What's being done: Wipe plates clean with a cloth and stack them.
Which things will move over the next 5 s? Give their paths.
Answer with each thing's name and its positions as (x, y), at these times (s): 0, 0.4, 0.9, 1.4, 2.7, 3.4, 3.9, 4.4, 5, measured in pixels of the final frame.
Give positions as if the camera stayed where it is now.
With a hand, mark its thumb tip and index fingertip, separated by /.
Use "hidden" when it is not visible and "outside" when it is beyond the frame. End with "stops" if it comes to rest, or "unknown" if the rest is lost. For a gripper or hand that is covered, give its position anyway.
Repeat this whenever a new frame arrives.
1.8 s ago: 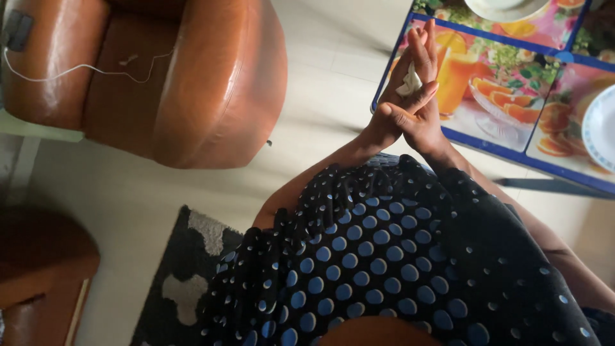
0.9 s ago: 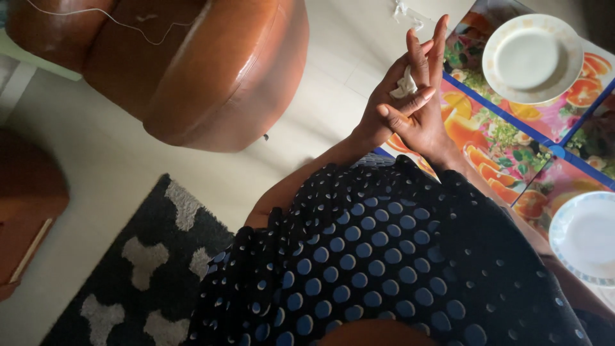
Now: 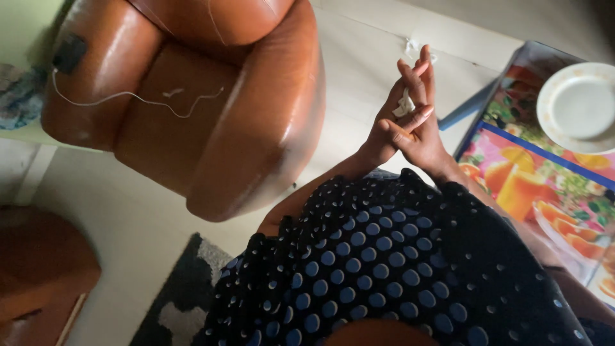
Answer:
small crumpled white cloth: (404, 104) (356, 57) outside outside outside outside outside outside outside
left hand: (430, 110)/(422, 70) (381, 59)/(371, 14) outside outside outside outside outside outside outside
right hand: (381, 126)/(404, 65) (335, 81)/(351, 14) outside outside outside outside outside outside outside

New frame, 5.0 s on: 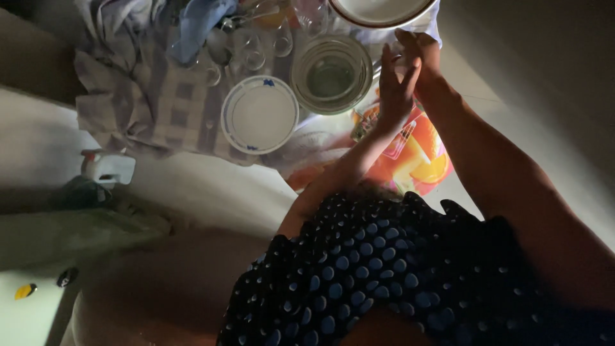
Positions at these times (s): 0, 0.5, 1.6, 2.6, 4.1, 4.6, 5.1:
small crumpled white cloth: (407, 75) (401, 42) (403, 32) (481, 93) (581, 248) (614, 157) (543, 224)
white oval platter with red rim: (381, 6) outside outside (474, 31) (530, 185) (562, 221) (568, 208)
left hand: (415, 72)/(419, 55) (411, 59)/(390, 44) (411, 67)/(390, 49) (403, 75)/(401, 58) (468, 214)/(470, 183) (493, 249)/(486, 199) (478, 233)/(482, 195)
right hand: (401, 31)/(399, 39) (403, 17)/(406, 31) (425, 2)/(414, 8) (515, 58)/(508, 61) outside/(608, 237) outside (552, 234)/(561, 233)

